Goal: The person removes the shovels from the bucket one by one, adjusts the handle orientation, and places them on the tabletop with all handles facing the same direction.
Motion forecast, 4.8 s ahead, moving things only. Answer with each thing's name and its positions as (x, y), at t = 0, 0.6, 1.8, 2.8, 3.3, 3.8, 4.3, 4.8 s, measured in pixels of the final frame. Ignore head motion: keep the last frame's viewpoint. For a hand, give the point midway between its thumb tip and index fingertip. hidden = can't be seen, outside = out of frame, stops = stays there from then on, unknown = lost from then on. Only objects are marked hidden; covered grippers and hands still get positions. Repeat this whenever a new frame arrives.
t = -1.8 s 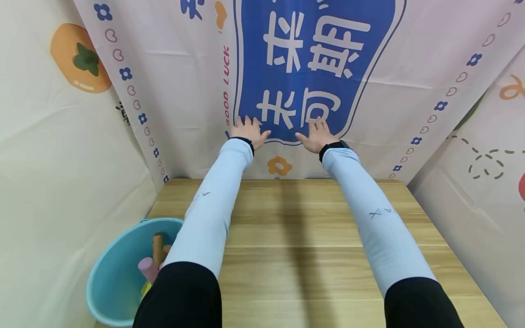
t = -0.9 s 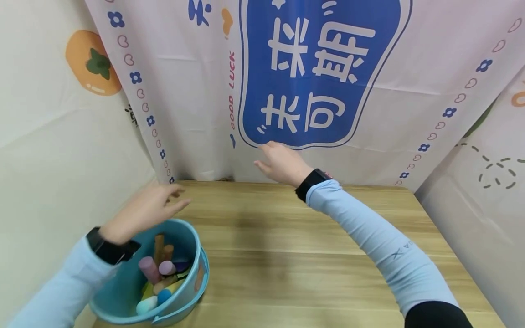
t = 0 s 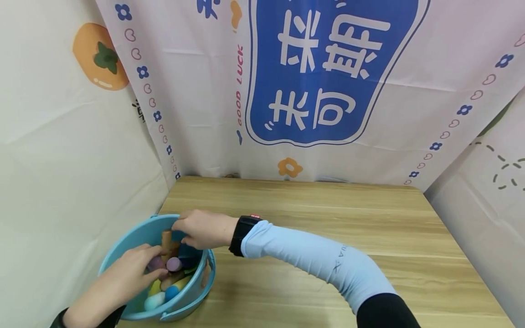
purple shovel with pink handle: (157, 265) (152, 274) (146, 279) (146, 236) (178, 217) (220, 203) (242, 212) (247, 228)
left hand: (160, 264) (151, 272) (141, 270) (103, 236) (132, 224) (192, 237) (234, 246) (241, 255)
right hand: (172, 238) (167, 253) (183, 227) (189, 214) (209, 213) (239, 177) (248, 173) (250, 198)

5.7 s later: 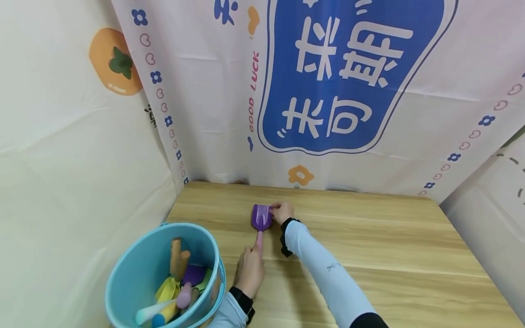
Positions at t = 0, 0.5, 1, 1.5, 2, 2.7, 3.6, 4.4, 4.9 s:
left hand: (254, 245) (255, 241) (257, 241) (263, 236) (152, 226) (103, 265) (111, 271) stops
right hand: (263, 209) (263, 207) (266, 206) (268, 197) (252, 190) (198, 213) (167, 279) (181, 280) (183, 275)

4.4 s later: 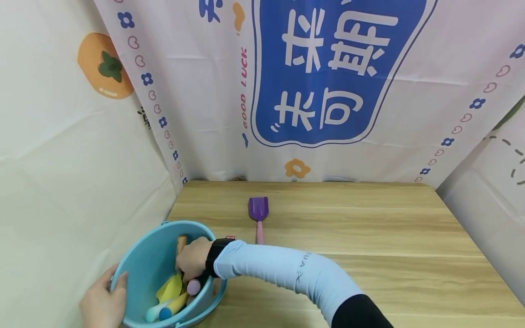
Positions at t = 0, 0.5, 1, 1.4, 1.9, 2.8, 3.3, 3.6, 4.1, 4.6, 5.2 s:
yellow shovel with wooden handle: (176, 274) (178, 270) (179, 259) (187, 243) (208, 218) (262, 212) (296, 233) (304, 251) (301, 267) (290, 278) (289, 277)
left hand: (114, 270) (113, 269) (113, 268) (112, 269) (113, 269) (188, 250) (256, 244) (266, 234) (268, 237) stops
right hand: (181, 277) (183, 272) (184, 253) (192, 236) (211, 214) (262, 218) (290, 239) (296, 255) (292, 272) (284, 297) (282, 296)

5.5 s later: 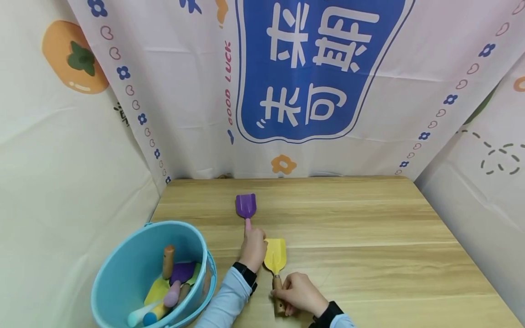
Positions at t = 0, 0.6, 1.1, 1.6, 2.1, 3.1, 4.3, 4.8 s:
left hand: (258, 239) (255, 243) (254, 241) (255, 233) (183, 237) (91, 285) stops
right hand: (269, 295) (267, 295) (267, 293) (278, 273) (266, 249) (196, 240) (168, 278) (168, 279)

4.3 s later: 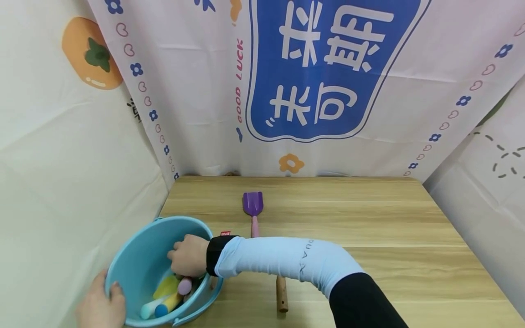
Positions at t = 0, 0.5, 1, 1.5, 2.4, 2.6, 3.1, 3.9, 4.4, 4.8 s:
yellow shovel with wooden handle: (176, 272) (176, 273) (177, 267) (185, 251) (237, 208) (242, 205) (268, 197) (287, 196) (294, 201) (298, 204)
left hand: (104, 276) (105, 276) (103, 275) (104, 276) (155, 230) (179, 211) (225, 180) (258, 173) (273, 174) (279, 178)
right hand: (178, 272) (177, 273) (177, 264) (187, 247) (235, 212) (242, 209) (265, 204) (285, 208) (288, 217) (291, 219)

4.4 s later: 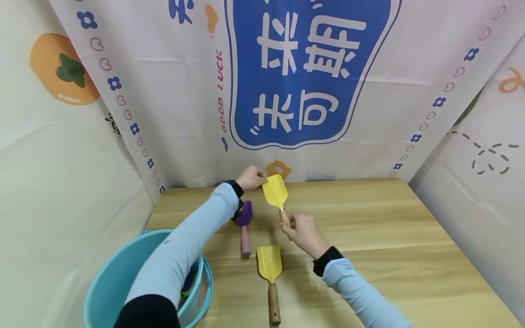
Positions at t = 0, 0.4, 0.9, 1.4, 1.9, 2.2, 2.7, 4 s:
yellow shovel with wooden handle: (281, 208) (286, 211) (285, 221) stops
left hand: (259, 181) (267, 185) (267, 198) unknown
right hand: (276, 225) (280, 227) (279, 235) (279, 236) (284, 228) (284, 222) (270, 221) (168, 264)

